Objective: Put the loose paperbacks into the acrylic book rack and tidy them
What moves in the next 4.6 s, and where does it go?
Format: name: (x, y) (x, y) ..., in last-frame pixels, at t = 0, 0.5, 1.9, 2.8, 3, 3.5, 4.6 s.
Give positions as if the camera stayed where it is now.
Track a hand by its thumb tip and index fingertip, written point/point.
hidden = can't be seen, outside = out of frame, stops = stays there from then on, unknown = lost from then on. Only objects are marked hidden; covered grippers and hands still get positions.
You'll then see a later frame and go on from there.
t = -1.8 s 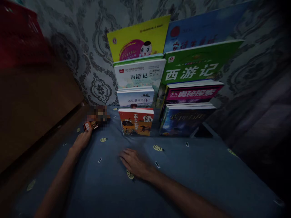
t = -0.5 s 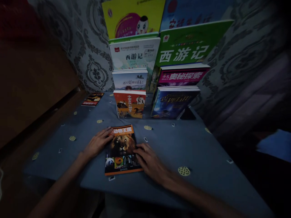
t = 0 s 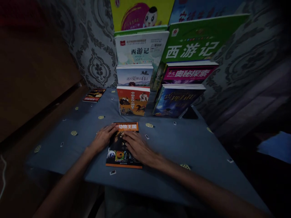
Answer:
orange and black lion-cover paperback: (125, 144) (125, 144) (113, 145) (113, 145) (113, 147) (132, 141) (131, 142)
left hand: (109, 134)/(118, 127) (109, 132)/(117, 127) (133, 140)/(129, 141) (131, 140)/(129, 140) (118, 133)/(119, 129) (121, 130)/(119, 128) (121, 128)/(120, 127)
right hand: (126, 143)/(120, 140) (128, 132)/(125, 126) (138, 130)/(132, 127) (135, 136)/(131, 136) (134, 138)/(131, 139) (140, 129)/(136, 127) (151, 163)/(142, 156)

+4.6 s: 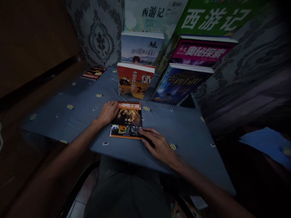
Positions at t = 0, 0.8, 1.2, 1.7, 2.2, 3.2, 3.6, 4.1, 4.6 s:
left hand: (118, 107)/(118, 106) (134, 137)/(135, 129) (135, 139)/(137, 133) (136, 139)/(137, 133) (120, 134)/(129, 128) (109, 130)/(118, 122) stops
right hand: (143, 138)/(136, 131) (145, 139)/(137, 134) (147, 139)/(138, 134) (148, 138)/(139, 133) (143, 141)/(137, 138) (135, 111)/(133, 106) (135, 111)/(132, 106) (135, 113)/(132, 108) (137, 138)/(134, 127)

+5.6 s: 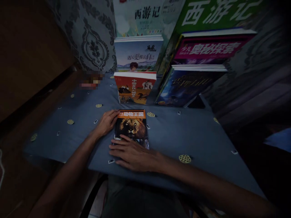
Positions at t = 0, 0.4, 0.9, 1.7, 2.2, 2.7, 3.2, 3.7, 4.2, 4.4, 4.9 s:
orange and black lion-cover paperback: (131, 130) (131, 131) (132, 131) (128, 130) (122, 129) (125, 132) (123, 132) (137, 130) (132, 139) stops
left hand: (117, 117)/(121, 113) (118, 117)/(121, 113) (122, 117)/(125, 114) (149, 156)/(146, 147) (132, 139)/(131, 133) (123, 129)/(118, 121) (123, 121)/(115, 123) (126, 140)/(133, 140) (124, 152)/(130, 152) (125, 151)/(132, 150) (124, 152)/(132, 148)
right hand: (115, 162)/(108, 155) (134, 133)/(128, 126) (142, 121)/(140, 112) (144, 121)/(140, 112) (145, 119)/(141, 116) (143, 122)/(139, 117) (139, 129)/(139, 112) (155, 122)/(147, 124) (126, 146)/(114, 144) (112, 136)/(105, 133) (133, 130)/(124, 124)

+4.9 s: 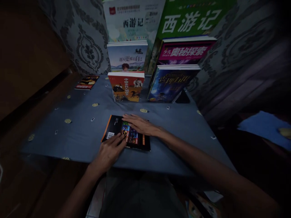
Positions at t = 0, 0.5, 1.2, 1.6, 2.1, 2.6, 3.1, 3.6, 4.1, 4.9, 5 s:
orange and black lion-cover paperback: (127, 132) (127, 131) (122, 114) (123, 129) (124, 128) (124, 128) (124, 128) (122, 127) (123, 127) (128, 133) (127, 134)
left hand: (121, 144)/(128, 140) (121, 143)/(124, 136) (106, 110)/(107, 113) (116, 123)/(115, 118) (135, 128)/(128, 127) (133, 129)/(129, 133) (132, 127)/(130, 134) (113, 119)/(109, 113) (107, 105)/(117, 109) (123, 111)/(129, 121) (125, 111)/(129, 122)
right hand: (128, 124)/(120, 120) (145, 134)/(138, 122) (135, 123)/(139, 127) (132, 124)/(135, 129) (137, 124)/(136, 129) (137, 126)/(136, 131) (137, 124)/(134, 131) (134, 126)/(135, 130) (135, 128)/(134, 132) (135, 130)/(133, 132) (134, 131)/(132, 133)

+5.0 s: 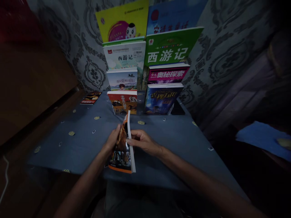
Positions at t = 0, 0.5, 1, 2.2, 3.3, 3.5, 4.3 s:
left hand: (121, 123)/(126, 133) (126, 127)/(126, 124) (126, 127)/(124, 123) (116, 121)/(116, 122) (130, 125)/(134, 123) stops
right hand: (126, 141)/(126, 143) (122, 142)/(121, 143) (122, 143)/(121, 142) (133, 123)/(132, 125) (140, 123)/(135, 123) (140, 124)/(135, 123) (140, 126)/(133, 123)

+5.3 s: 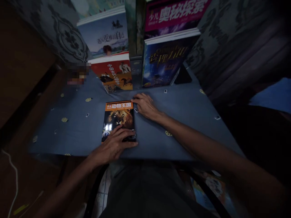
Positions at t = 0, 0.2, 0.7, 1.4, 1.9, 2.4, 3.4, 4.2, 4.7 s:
orange and black lion-cover paperback: (119, 121) (119, 122) (119, 123) (120, 124) (119, 123) (114, 108) (109, 59) (115, 75) (116, 74)
left hand: (124, 144)/(138, 145) (112, 119)/(120, 115) (101, 107)/(106, 100) (105, 108)/(107, 104) (108, 108)/(107, 108) (100, 94)/(100, 93) (87, 50)/(87, 48) (99, 75)/(101, 75) (99, 75)/(102, 76)
right hand: (137, 104)/(129, 102) (137, 104)/(130, 102) (110, 116)/(107, 114) (127, 111)/(127, 102) (129, 111)/(128, 102) (125, 98)/(129, 101) (126, 54)/(123, 55) (131, 73)/(128, 68) (131, 71)/(127, 68)

